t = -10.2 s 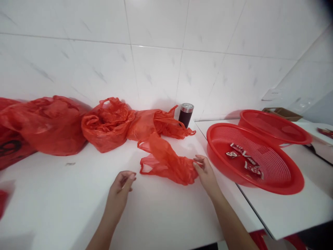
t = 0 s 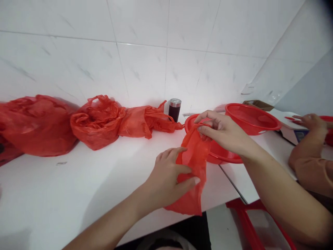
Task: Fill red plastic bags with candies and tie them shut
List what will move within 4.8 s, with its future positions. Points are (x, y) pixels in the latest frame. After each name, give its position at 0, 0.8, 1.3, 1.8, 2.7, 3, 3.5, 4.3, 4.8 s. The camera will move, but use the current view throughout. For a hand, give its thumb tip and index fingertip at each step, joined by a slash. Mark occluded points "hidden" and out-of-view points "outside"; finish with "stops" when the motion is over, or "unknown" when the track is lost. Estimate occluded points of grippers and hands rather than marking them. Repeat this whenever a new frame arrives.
red plastic bag: (191, 174) (155, 163) (141, 156) (137, 170) (134, 169) (142, 165) (151, 169) (154, 172) (154, 164)
left hand: (198, 181)/(196, 181) (117, 114)/(130, 120) (115, 94)/(120, 104) (64, 90)/(89, 100) (148, 130)/(147, 144) (148, 149)/(152, 152) (146, 147)/(152, 141) (139, 156)/(141, 160) (139, 154)/(139, 157)
right hand: (200, 128)/(197, 126) (207, 122)/(206, 122) (194, 129)/(192, 129) (201, 127)/(200, 128) (159, 138)/(159, 137) (156, 134)/(148, 130) (157, 146)/(154, 148) (163, 154)/(161, 156) (166, 146)/(166, 148)

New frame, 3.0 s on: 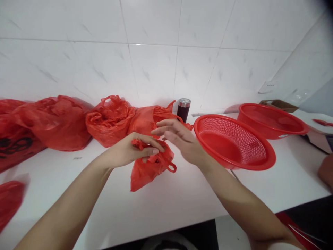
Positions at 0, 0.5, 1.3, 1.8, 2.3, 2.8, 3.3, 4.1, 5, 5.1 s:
red plastic bag: (151, 167) (159, 170) (161, 173) (161, 164) (161, 163) (156, 166) (163, 162) (161, 164) (160, 166) (160, 167)
left hand: (157, 151)/(161, 154) (155, 148)/(161, 142) (147, 156)/(149, 160) (147, 153)/(146, 156) (144, 154)/(143, 157) (133, 162)/(130, 174) (151, 152)/(152, 154) (151, 152)/(151, 147) (152, 149)/(137, 140) (153, 151)/(145, 142)
right hand: (166, 135)/(158, 131) (166, 147)/(162, 149) (171, 155)/(169, 157) (174, 146)/(174, 149) (177, 147)/(177, 148) (179, 146)/(177, 150) (172, 151)/(175, 153) (171, 157)/(172, 157) (179, 144)/(178, 150) (179, 144)/(177, 150)

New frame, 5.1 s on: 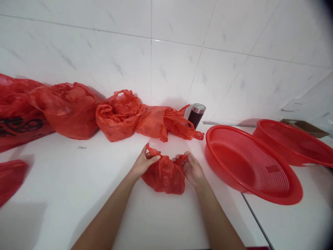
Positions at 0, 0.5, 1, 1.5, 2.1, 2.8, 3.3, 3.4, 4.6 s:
red plastic bag: (164, 174) (163, 172) (166, 182) (168, 185) (166, 183) (155, 175) (154, 171) (158, 172) hidden
left hand: (160, 155)/(151, 143) (153, 148)/(155, 158) (160, 155)/(154, 170) (162, 150)/(166, 160) (169, 154)/(164, 168) (151, 155)/(152, 162) (124, 155)/(121, 143) (151, 166)/(155, 158) (135, 183)/(134, 172)
right hand: (189, 153)/(186, 159) (188, 152)/(190, 161) (167, 169)/(167, 169) (173, 164)/(171, 165) (164, 146)/(161, 141) (161, 157)/(161, 160) (169, 153)/(165, 157) (169, 154)/(164, 159) (183, 142)/(183, 141)

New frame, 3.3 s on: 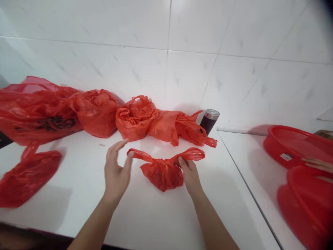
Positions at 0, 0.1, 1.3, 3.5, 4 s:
red plastic bag: (193, 132) (193, 132) (193, 132) (176, 177) (179, 170)
left hand: (138, 154)/(136, 143) (162, 167)/(166, 159) (145, 183)/(145, 172) (155, 179)/(163, 163) (153, 183)/(154, 171)
right hand: (179, 156)/(175, 160) (179, 158)/(174, 162) (194, 147)/(194, 146) (187, 177)/(196, 164) (205, 168)/(209, 161)

